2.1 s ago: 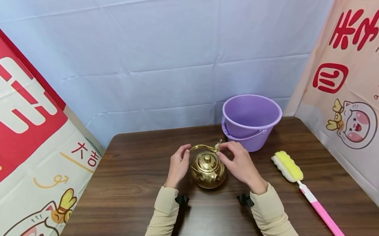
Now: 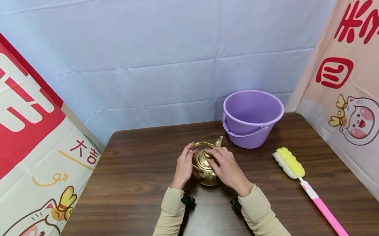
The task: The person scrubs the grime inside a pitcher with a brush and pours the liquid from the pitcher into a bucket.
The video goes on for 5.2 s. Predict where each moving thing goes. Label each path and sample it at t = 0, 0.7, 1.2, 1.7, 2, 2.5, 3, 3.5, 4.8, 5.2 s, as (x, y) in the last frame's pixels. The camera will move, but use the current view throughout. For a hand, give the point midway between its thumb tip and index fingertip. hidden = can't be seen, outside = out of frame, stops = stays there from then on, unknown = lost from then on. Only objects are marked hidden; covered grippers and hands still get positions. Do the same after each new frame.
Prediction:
gold teapot lid: (205, 159) (205, 158) (206, 157) (207, 157) (209, 156) (217, 155) (229, 153) (237, 158) (240, 172) (240, 174)
right hand: (210, 156) (211, 155) (212, 154) (213, 154) (215, 153) (222, 151) (236, 148) (243, 154) (246, 168) (246, 170)

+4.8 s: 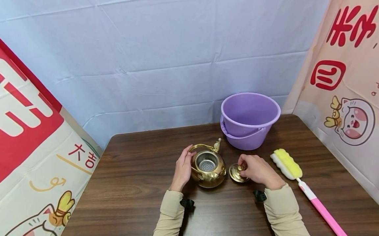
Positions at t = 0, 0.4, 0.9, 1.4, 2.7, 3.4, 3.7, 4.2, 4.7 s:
gold teapot lid: (238, 172) (239, 174) (240, 174) (240, 174) (246, 178) stops
right hand: (244, 170) (244, 172) (245, 173) (245, 174) (223, 162) (211, 172) stops

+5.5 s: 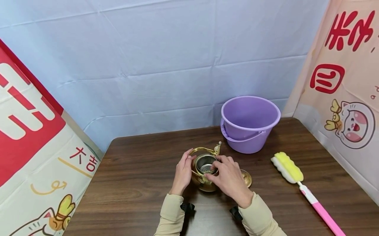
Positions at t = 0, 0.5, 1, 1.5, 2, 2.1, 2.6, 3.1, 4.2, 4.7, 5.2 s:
round metal tea strainer: (206, 165) (206, 164) (207, 164) (208, 160) (209, 160) (209, 160) (210, 160) (212, 160) (223, 161) (232, 160) (245, 160)
right hand: (213, 174) (213, 173) (213, 173) (215, 170) (216, 171) (216, 171) (216, 170) (218, 170) (229, 172) (238, 171) (251, 170)

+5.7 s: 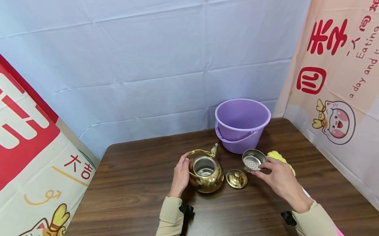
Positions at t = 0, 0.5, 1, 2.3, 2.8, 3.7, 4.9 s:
round metal tea strainer: (253, 161) (260, 165) (265, 170) (265, 177) (263, 175) stops
right hand: (258, 171) (266, 174) (270, 180) (271, 187) (269, 184) (270, 183) (306, 190)

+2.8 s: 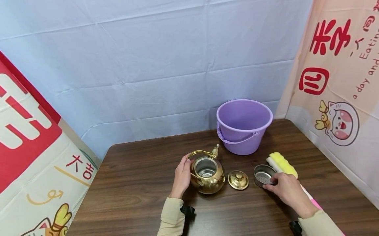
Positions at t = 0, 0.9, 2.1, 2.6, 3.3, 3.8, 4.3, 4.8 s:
yellow sponge brush with pink handle: (301, 187) (301, 187) (301, 187) (302, 189) (303, 192) (306, 186) (306, 183) (298, 179)
right hand: (271, 185) (272, 184) (309, 192) unknown

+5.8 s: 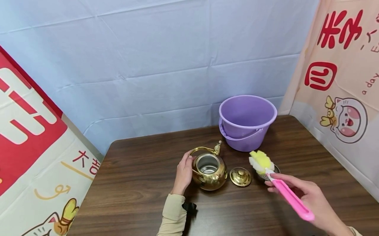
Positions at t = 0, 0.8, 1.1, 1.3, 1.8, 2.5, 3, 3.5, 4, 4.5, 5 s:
yellow sponge brush with pink handle: (276, 182) (273, 181) (272, 180) (272, 179) (259, 178) (243, 174) (233, 172) (227, 170) (221, 168) stops
right hand: (280, 185) (276, 182) (274, 181) (273, 180) (259, 178) (243, 175) (233, 174) (227, 170) (221, 168) stops

